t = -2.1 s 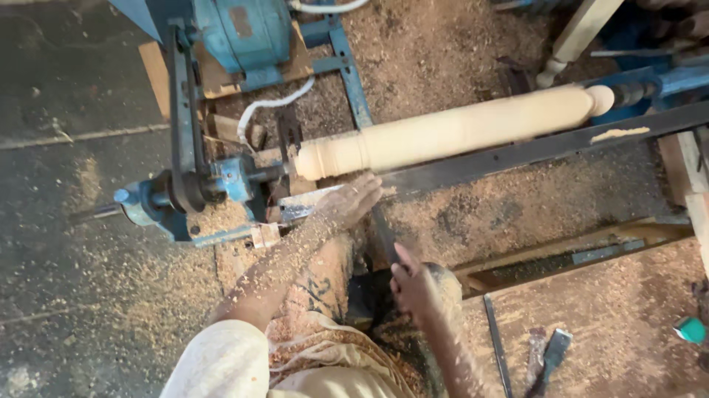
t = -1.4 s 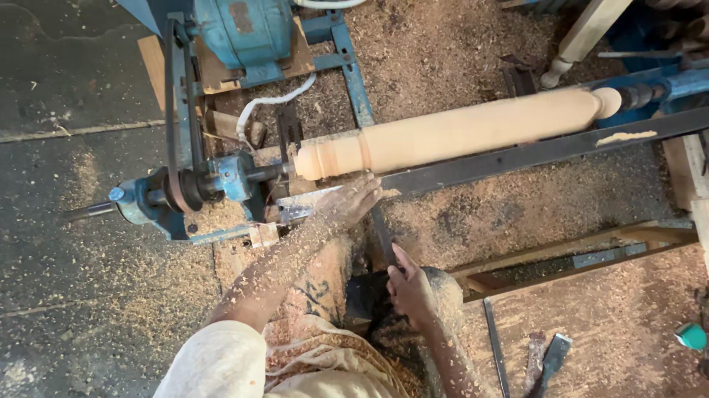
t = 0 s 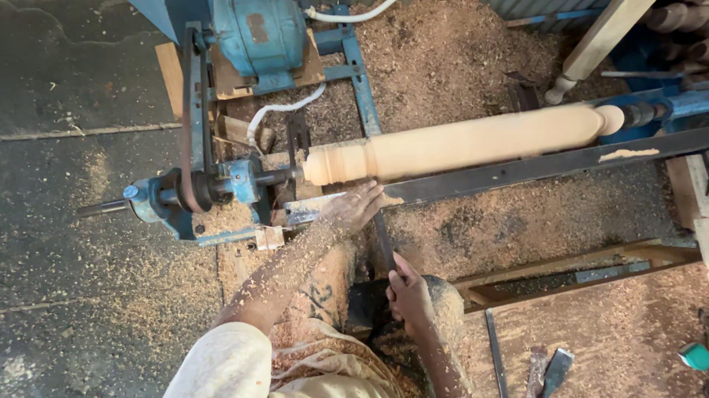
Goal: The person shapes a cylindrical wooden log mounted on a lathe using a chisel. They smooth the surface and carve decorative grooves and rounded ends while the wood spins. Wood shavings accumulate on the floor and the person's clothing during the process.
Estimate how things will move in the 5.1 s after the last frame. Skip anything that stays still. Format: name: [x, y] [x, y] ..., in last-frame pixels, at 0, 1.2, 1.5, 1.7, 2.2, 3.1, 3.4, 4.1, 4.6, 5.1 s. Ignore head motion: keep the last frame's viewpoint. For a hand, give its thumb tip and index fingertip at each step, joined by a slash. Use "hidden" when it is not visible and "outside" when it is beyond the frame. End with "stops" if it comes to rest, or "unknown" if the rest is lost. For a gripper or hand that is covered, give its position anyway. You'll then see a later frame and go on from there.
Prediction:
flat steel turning chisel: [385, 243] [389, 241] [415, 259] [359, 263] [400, 217] [370, 243] [377, 244] [380, 244] [385, 243] [376, 246]
left hand: [372, 211]/[381, 196] [374, 203]/[382, 188] [375, 240]/[393, 222] [379, 275]/[389, 239] [410, 253]/[410, 259] [365, 217]/[382, 202] [363, 217]/[382, 201] [359, 212]/[382, 200] [360, 208]/[380, 195] [366, 204]/[375, 186]
right hand: [391, 273]/[390, 253] [394, 266]/[394, 244] [403, 295]/[408, 274] [382, 293]/[385, 271] [408, 276]/[401, 271] [365, 274]/[372, 253] [372, 275]/[378, 252] [384, 277]/[388, 257] [392, 273]/[392, 255] [378, 272]/[378, 253]

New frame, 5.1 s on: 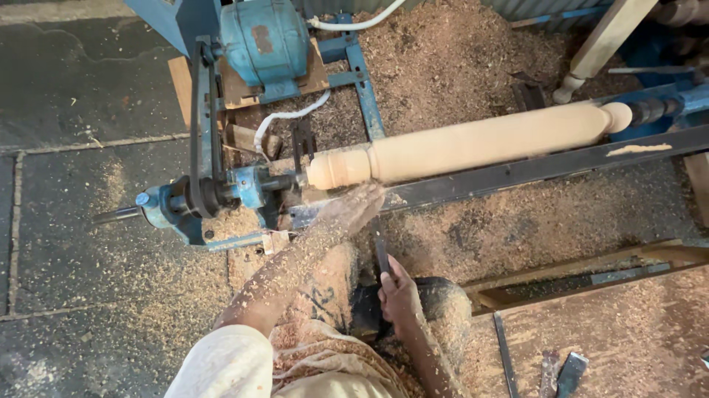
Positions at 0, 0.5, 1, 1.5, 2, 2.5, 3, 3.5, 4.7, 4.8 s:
flat steel turning chisel: [381, 249] [378, 243] [376, 240] [398, 243] [384, 248] [382, 246] [382, 245] [364, 286] [362, 246] [362, 246]
left hand: [370, 207]/[379, 188] [367, 209]/[382, 192] [372, 208]/[382, 189] [371, 215]/[384, 199] [370, 211]/[382, 198] [365, 212]/[382, 196] [369, 213]/[387, 193] [366, 283]/[369, 264] [368, 221]/[376, 202] [367, 221]/[375, 202]
right hand: [383, 274]/[383, 256] [379, 272]/[381, 253] [377, 269]/[379, 249] [410, 269]/[407, 252] [389, 276]/[388, 256] [383, 274]/[383, 255] [384, 273]/[384, 256] [377, 288]/[379, 274] [353, 277]/[366, 257] [353, 277]/[366, 258]

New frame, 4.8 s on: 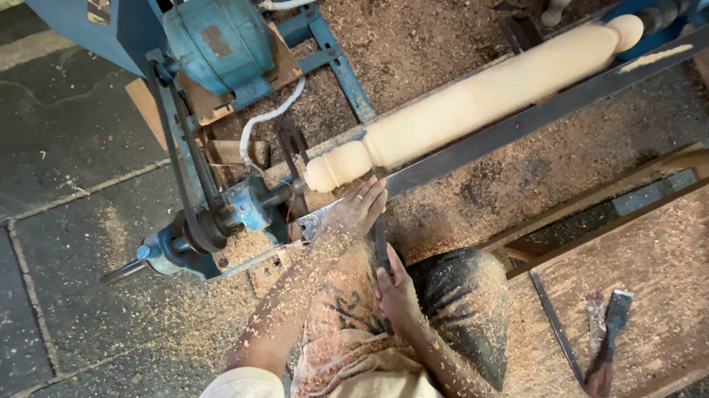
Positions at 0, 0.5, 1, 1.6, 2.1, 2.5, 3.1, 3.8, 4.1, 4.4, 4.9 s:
flat steel turning chisel: [380, 238] [388, 237] [402, 234] [403, 232] [404, 231] [401, 229] [514, 273] hidden hidden hidden hidden
narrow steel turning chisel: [557, 326] [557, 326] [557, 326] [557, 326] [557, 326] [557, 326] [557, 326] [558, 338] [557, 313] [483, 283] [382, 237]
left hand: [380, 212]/[384, 190] [377, 212]/[387, 190] [378, 210]/[393, 188] [379, 207]/[392, 188] [377, 207]/[391, 185] [383, 205]/[388, 184] [305, 256]/[289, 237] [298, 280]/[284, 255] [333, 248]/[310, 221] [392, 241]/[377, 210] [377, 223]/[395, 199]
right hand: [378, 271]/[386, 247] [391, 271]/[394, 245] [414, 263]/[410, 241] [414, 264]/[412, 241] [413, 259]/[413, 237] [409, 260]/[410, 236] [515, 317]/[520, 301] [545, 339]/[558, 342] [546, 319]/[542, 324] [488, 322]/[483, 316] [385, 270]/[392, 246]

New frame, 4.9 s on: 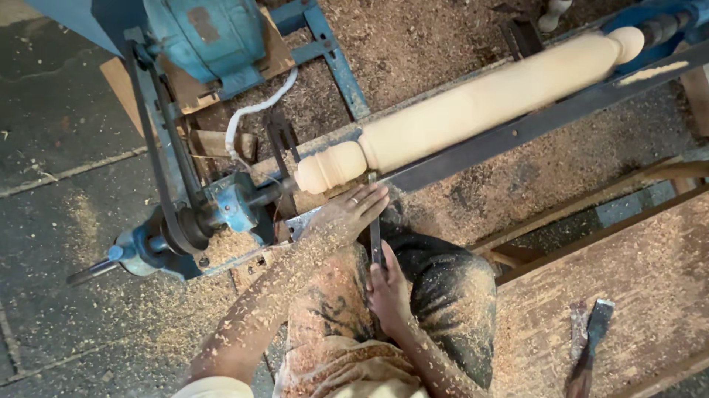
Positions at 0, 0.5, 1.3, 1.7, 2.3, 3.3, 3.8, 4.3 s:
narrow steel turning chisel: [376, 234] [376, 234] [368, 239] [362, 245] [390, 237] [375, 238] [354, 249] [348, 245]
left hand: [367, 219]/[387, 195] [369, 215]/[386, 191] [372, 212]/[383, 187] stops
right hand: [373, 267]/[381, 243] [371, 260]/[383, 236] [359, 260]/[374, 233] [352, 259]/[371, 232] [395, 256]/[381, 249] [372, 255]/[382, 232] [348, 251]/[368, 229] [343, 246]/[361, 227]

